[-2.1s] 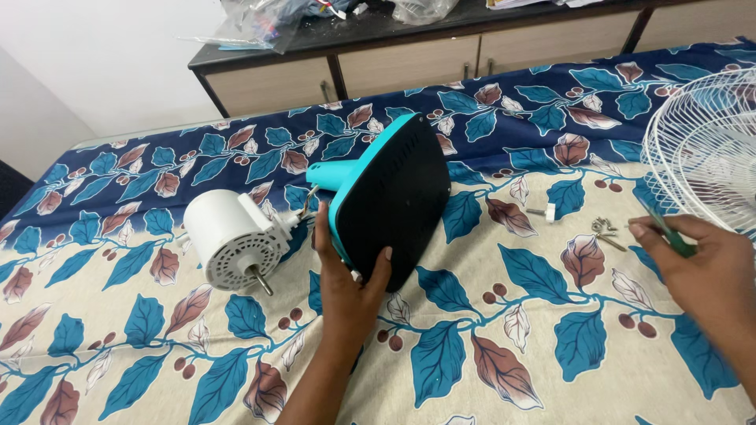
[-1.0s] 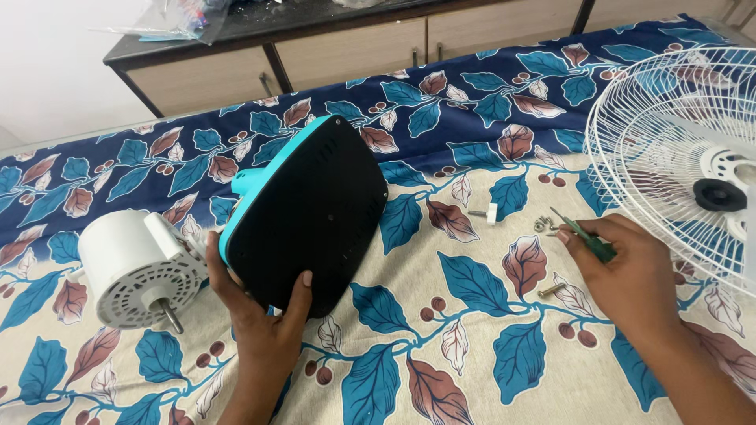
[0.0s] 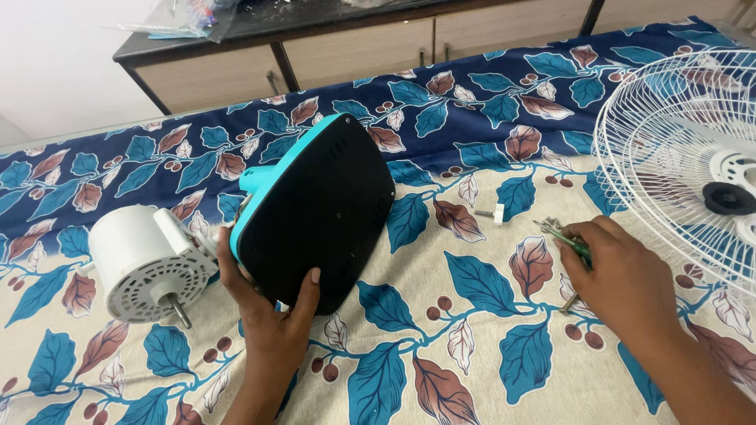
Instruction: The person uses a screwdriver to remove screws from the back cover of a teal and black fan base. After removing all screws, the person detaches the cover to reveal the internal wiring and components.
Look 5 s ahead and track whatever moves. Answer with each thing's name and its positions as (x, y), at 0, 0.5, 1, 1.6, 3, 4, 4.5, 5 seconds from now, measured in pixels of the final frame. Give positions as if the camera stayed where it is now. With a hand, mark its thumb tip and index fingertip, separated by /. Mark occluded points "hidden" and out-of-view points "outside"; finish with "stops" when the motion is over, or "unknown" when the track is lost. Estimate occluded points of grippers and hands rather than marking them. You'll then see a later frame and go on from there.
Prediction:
teal and black fan base: (313, 213) (313, 214) (312, 215) (306, 225) (290, 237) (289, 238) (276, 239) (281, 235)
green-handled screwdriver: (566, 241) (549, 255) (586, 241) (583, 299) (494, 205) (380, 158) (365, 164) (351, 157)
small silver screw: (346, 119) (346, 119) (346, 119) (346, 119) (346, 119) (346, 119) (334, 133) (322, 145)
left hand: (314, 275)/(223, 233) (314, 276)/(222, 234) (316, 274)/(223, 236) (267, 270)/(253, 234) (220, 279)/(243, 247) (223, 268)/(232, 242) (311, 160)/(295, 123) (300, 167)/(292, 138)
right hand: (562, 248)/(570, 238) (533, 264)/(545, 255) (564, 252)/(563, 252) (581, 311)/(572, 292) (476, 214)/(485, 193) (375, 167)/(367, 149) (355, 165)/(350, 147) (354, 168)/(345, 151)

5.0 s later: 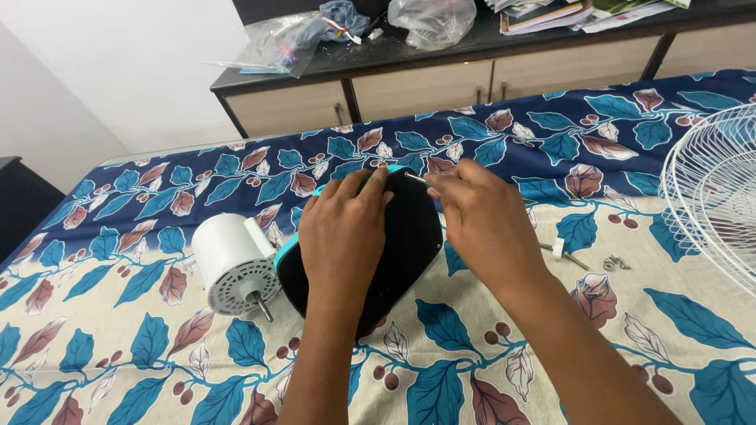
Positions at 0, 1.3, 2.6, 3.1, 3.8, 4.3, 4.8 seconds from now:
green-handled screwdriver: (432, 185) (446, 194) (438, 191) (437, 192) (444, 195) (439, 191) (437, 193)
left hand: (386, 191)/(381, 166) (393, 190)/(384, 180) (396, 193)/(387, 186) (397, 191)/(386, 181) stops
right hand: (434, 196)/(426, 180) (440, 193)/(437, 184) (450, 196)/(440, 183) (441, 196)/(442, 191) (444, 199)/(449, 210) (458, 205)/(445, 189) (444, 203)/(442, 196)

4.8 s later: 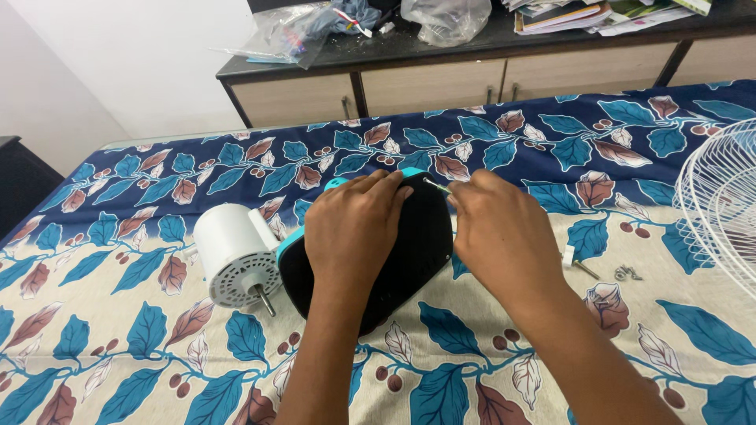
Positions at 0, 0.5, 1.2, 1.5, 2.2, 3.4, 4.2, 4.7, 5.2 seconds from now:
right hand: (455, 202)/(453, 195) (450, 201)/(454, 190) (440, 201)/(448, 191) (448, 202)/(445, 191) (449, 202)/(450, 193) (453, 200)/(443, 191) (438, 209)/(433, 177) (453, 201)/(455, 196) (456, 198)/(454, 196)

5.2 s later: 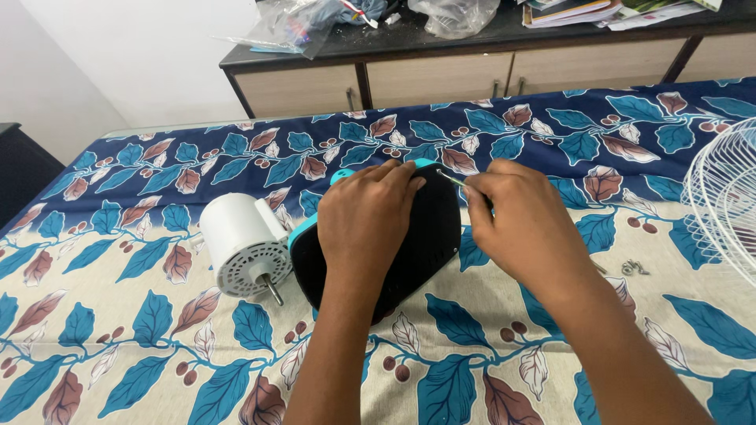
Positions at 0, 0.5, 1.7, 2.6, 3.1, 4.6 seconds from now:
right hand: (468, 189)/(466, 188) (458, 192)/(473, 198) (460, 190)/(459, 187) (452, 194)/(470, 190) (458, 193)/(457, 182) (462, 190)/(468, 182)

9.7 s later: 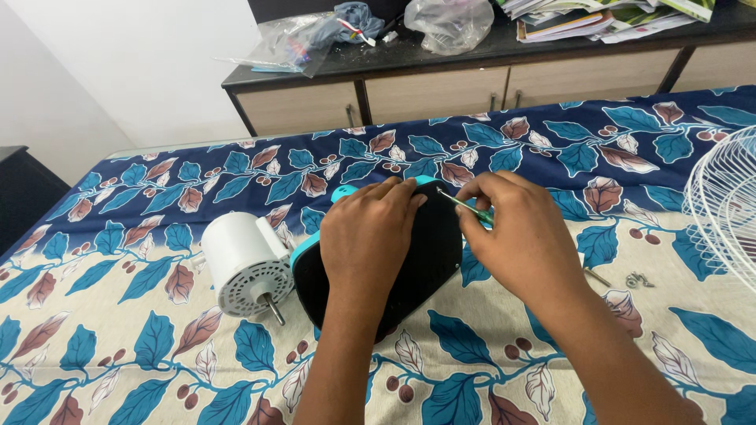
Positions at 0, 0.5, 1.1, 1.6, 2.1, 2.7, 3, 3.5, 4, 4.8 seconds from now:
teal and black fan base: (377, 257) (377, 258) (379, 259) (378, 259) (380, 256) (383, 259) (377, 259) (380, 262) (374, 272) (363, 248)
green-handled screwdriver: (470, 209) (470, 207) (471, 208) (473, 204) (470, 202) (493, 206) (646, 281) (638, 300) (601, 305) (501, 279)
small silver screw: (438, 189) (440, 189) (441, 192) (440, 190) (440, 189) (455, 193) (588, 271) hidden hidden hidden
left hand: (421, 196)/(409, 186) (420, 196)/(409, 188) (422, 198)/(410, 187) (421, 198)/(411, 188) (422, 195)/(412, 189) (426, 196)/(414, 185) (420, 195)/(409, 185) (415, 219)/(428, 197) (362, 317)/(300, 288) (352, 288)/(342, 280)
right hand: (463, 216)/(468, 203) (460, 210)/(463, 200) (468, 216)/(467, 203) (455, 207)/(464, 188) (439, 193)/(447, 182) (460, 207)/(461, 195) (603, 285)/(590, 272) (628, 311)/(609, 293) (607, 301)/(564, 289) (500, 279)/(489, 269)

